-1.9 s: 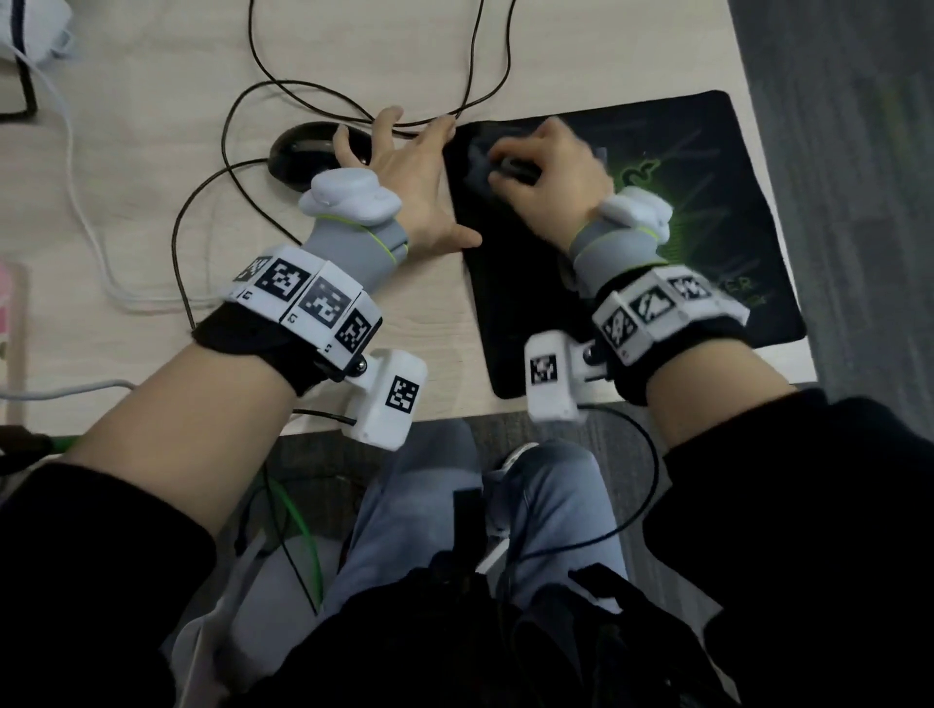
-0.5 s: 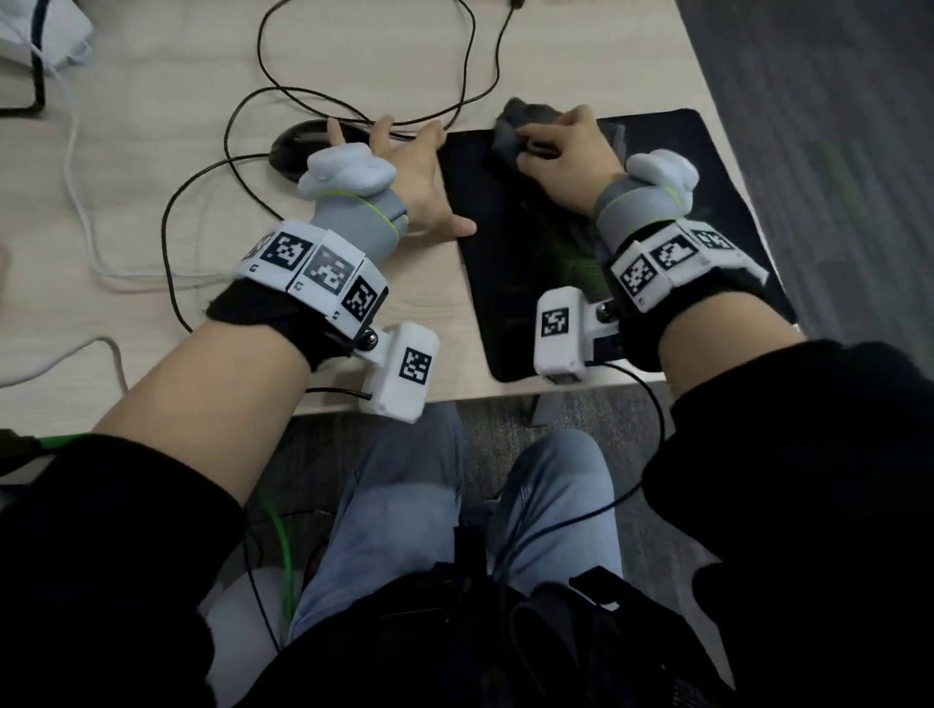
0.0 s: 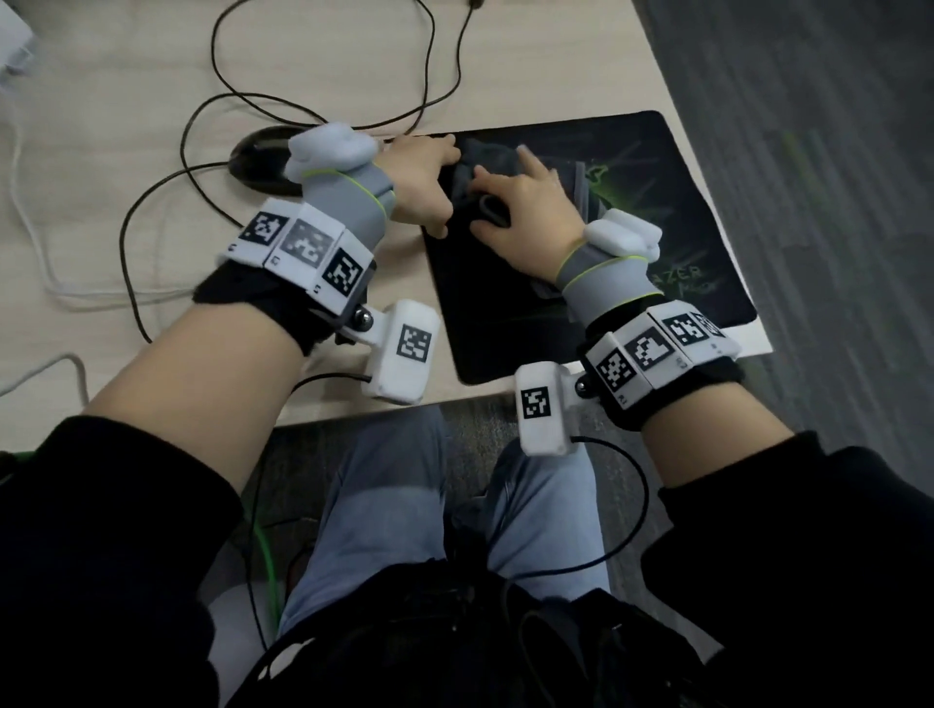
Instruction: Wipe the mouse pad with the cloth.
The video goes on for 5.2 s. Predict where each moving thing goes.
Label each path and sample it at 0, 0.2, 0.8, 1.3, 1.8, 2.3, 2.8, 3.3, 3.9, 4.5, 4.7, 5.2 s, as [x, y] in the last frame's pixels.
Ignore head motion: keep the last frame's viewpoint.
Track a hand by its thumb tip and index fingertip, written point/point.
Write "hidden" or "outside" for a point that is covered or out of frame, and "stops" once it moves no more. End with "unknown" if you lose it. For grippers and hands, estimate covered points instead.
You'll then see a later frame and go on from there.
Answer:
dark gray cloth: [522, 184] [520, 177] [580, 150] [585, 149] [566, 152] [524, 151] [496, 181] [503, 243] [494, 322] [535, 282] [496, 330] [503, 326]
left hand: [441, 231]/[445, 149] [441, 229]/[446, 140] [440, 226]/[454, 140] [439, 226]/[451, 141] [446, 233]/[419, 105] [454, 232]/[402, 92] [435, 219]/[431, 187] [434, 219]/[431, 184] [435, 225]/[434, 185] [439, 253]/[448, 217] [439, 252]/[451, 216] [447, 254]/[454, 218]
right hand: [475, 224]/[470, 184] [480, 211]/[478, 164] [535, 165]/[544, 127] [548, 160]/[553, 126] [527, 167]/[532, 124] [489, 171]/[482, 128] [479, 197]/[467, 171] [480, 246]/[474, 220] [478, 319]/[456, 297] [507, 262]/[513, 235] [447, 337]/[447, 300] [463, 317]/[469, 286]

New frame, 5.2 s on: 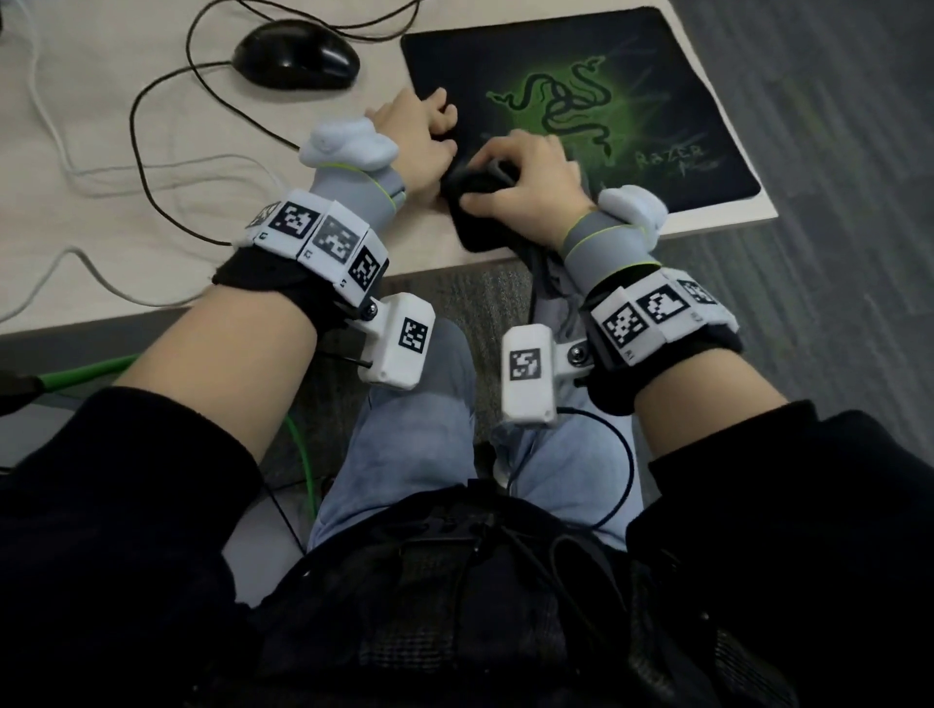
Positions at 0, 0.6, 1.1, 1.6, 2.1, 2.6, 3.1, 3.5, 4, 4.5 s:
dark gray cloth: [505, 201] [514, 210] [558, 216] [599, 146] [555, 191] [554, 187] [579, 188] [590, 162] [593, 164] [606, 164]
left hand: [447, 138]/[453, 108] [464, 148]/[454, 106] [462, 147]/[454, 107] [451, 153]/[446, 103] [455, 151]/[468, 93] [483, 143]/[488, 84] [498, 145]/[492, 88] [501, 145]/[495, 88] [498, 156]/[496, 77] [549, 106]/[529, 52]
right hand: [465, 189]/[470, 165] [467, 218]/[472, 190] [507, 215]/[510, 190] [597, 100]/[609, 84] [543, 175]/[540, 153] [513, 178]/[518, 132] [555, 161]/[551, 130] [594, 130]/[586, 105] [622, 127]/[601, 130] [569, 150]/[585, 103]

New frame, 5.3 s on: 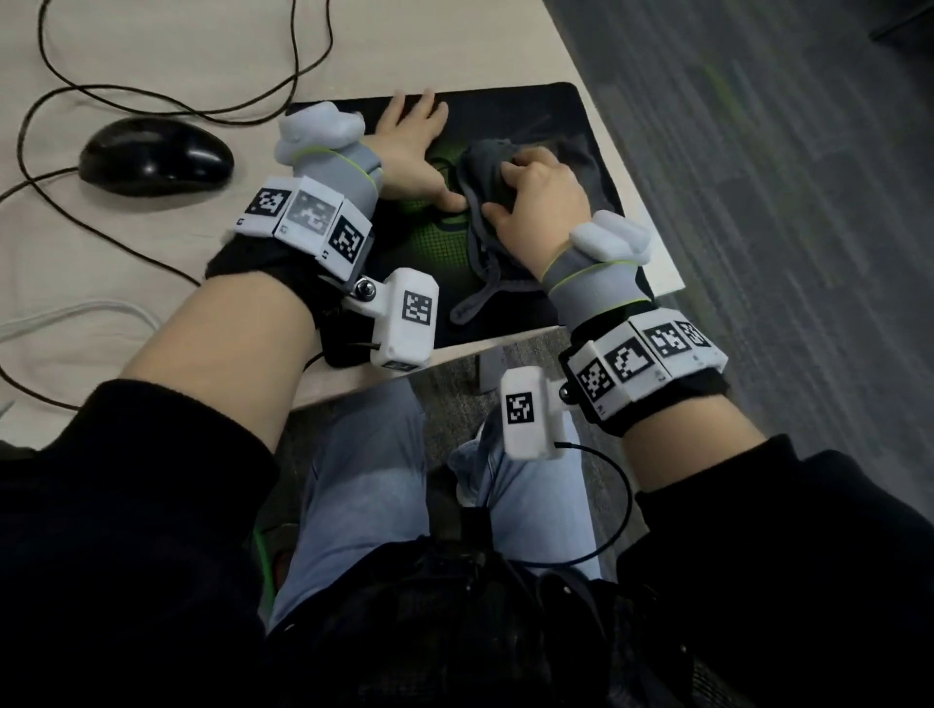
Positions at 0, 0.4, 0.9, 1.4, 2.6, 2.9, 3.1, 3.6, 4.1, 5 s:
dark gray cloth: [525, 204] [510, 131] [504, 116] [495, 121] [556, 170] [556, 149] [555, 189] [504, 162] [488, 137] [573, 217]
right hand: [487, 200]/[503, 179] [478, 145]/[488, 104] [480, 135]/[462, 88] [471, 144]/[455, 90] [532, 175]/[548, 128] [535, 153]/[549, 104] [543, 189]/[538, 168] [473, 171]/[460, 123] [481, 131]/[466, 98] [564, 189]/[548, 163]

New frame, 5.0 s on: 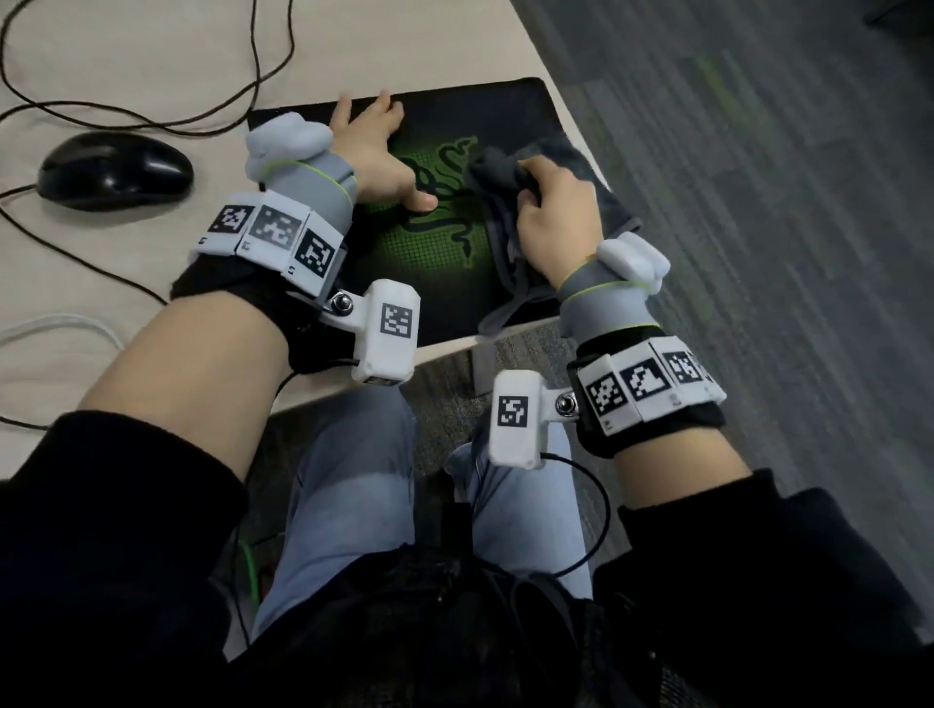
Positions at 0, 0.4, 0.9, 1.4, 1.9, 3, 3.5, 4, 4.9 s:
dark gray cloth: [543, 216] [552, 237] [576, 237] [557, 246] [581, 244] [568, 268] [539, 152] [539, 159] [538, 161]
left hand: [434, 202]/[399, 108] [463, 224]/[472, 165] [468, 219]/[465, 158] [454, 222]/[464, 159] [464, 220]/[465, 160] [502, 202]/[467, 115] [502, 209]/[468, 107] stops
right hand: [531, 188]/[516, 162] [516, 243]/[519, 188] [544, 233]/[543, 185] [526, 249]/[518, 198] [552, 245]/[547, 191] [546, 264]/[535, 230] [518, 163]/[520, 118] [533, 157]/[530, 129] [533, 159]/[532, 126]

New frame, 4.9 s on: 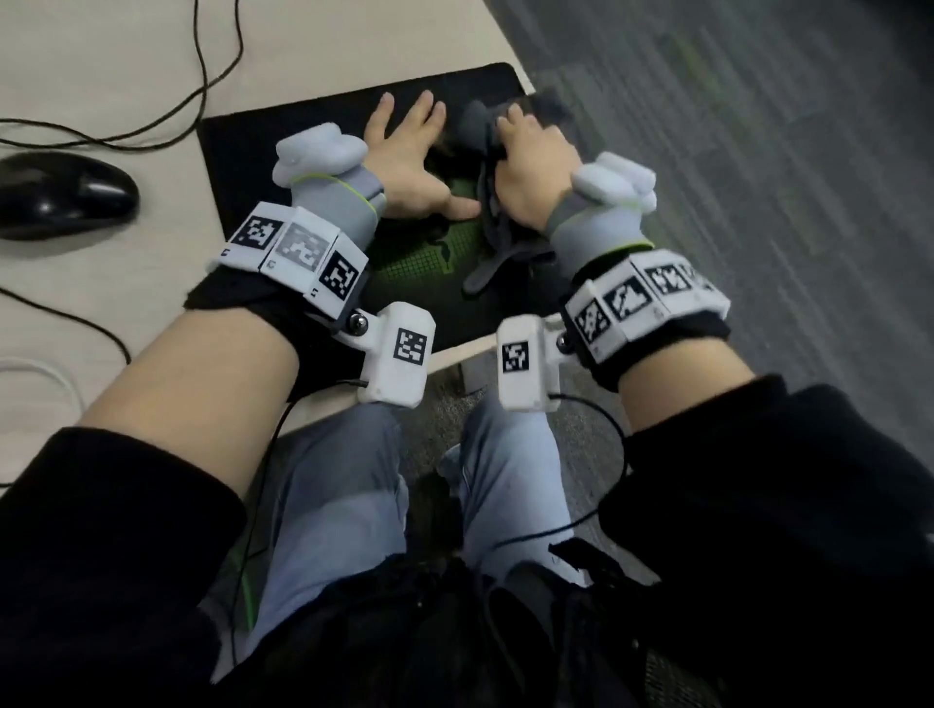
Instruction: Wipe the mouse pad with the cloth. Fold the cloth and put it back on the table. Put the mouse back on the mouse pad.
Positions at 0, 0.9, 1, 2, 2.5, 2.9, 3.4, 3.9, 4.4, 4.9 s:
dark gray cloth: [514, 161] [555, 256] [564, 281] [392, 173] [365, 15] [366, 15] outside stops
black wired mouse: [58, 194] [58, 194] [58, 194] [58, 194] [58, 194] [58, 194] [58, 194] [58, 194] [88, 199] [124, 184]
left hand: [480, 208]/[438, 105] [483, 238]/[487, 189] [486, 237]/[485, 186] [348, 93]/[347, 74] outside [329, 44]/[322, 1] [343, 18]/outside [326, 20]/outside [115, 240]/[76, 117] [116, 258]/[103, 104]
right hand: [508, 159]/[506, 122] [555, 258]/[548, 212] [560, 277]/[556, 229] [470, 92]/[415, 129] [414, 0]/outside [401, 43]/outside outside [368, 2]/outside [235, 148]/[238, 130] [129, 258]/[109, 109]

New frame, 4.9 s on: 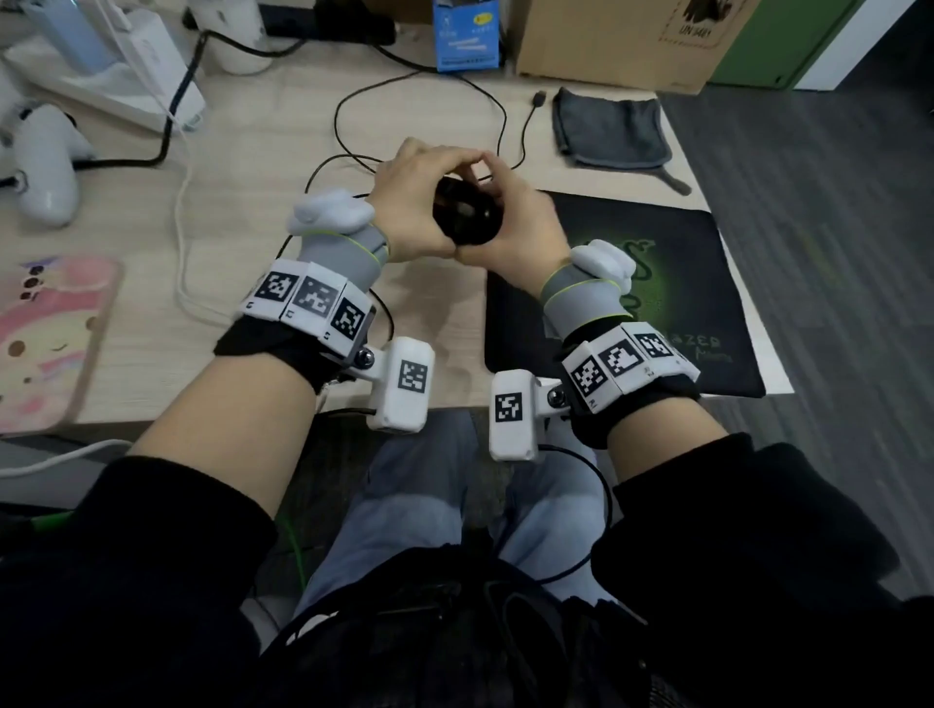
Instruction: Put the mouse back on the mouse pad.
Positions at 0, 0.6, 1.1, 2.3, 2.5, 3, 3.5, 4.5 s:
black wired mouse: [467, 212] [666, 273] hidden [665, 296] [665, 296] [665, 296] [665, 296] hidden
left hand: [461, 250]/[480, 167] [498, 254]/[487, 227] [463, 211]/[467, 172] [612, 269]/[619, 226] [593, 306]/[567, 253] [522, 274]/[507, 284] [503, 283]/[497, 298] [468, 175]/[467, 200]
right hand: [453, 254]/[477, 170] [640, 277]/[696, 264] [581, 268]/[604, 233] [711, 308]/[693, 289] [719, 337]/[693, 314] [685, 318]/[713, 323] [691, 312]/[725, 307] [584, 192]/[600, 210]

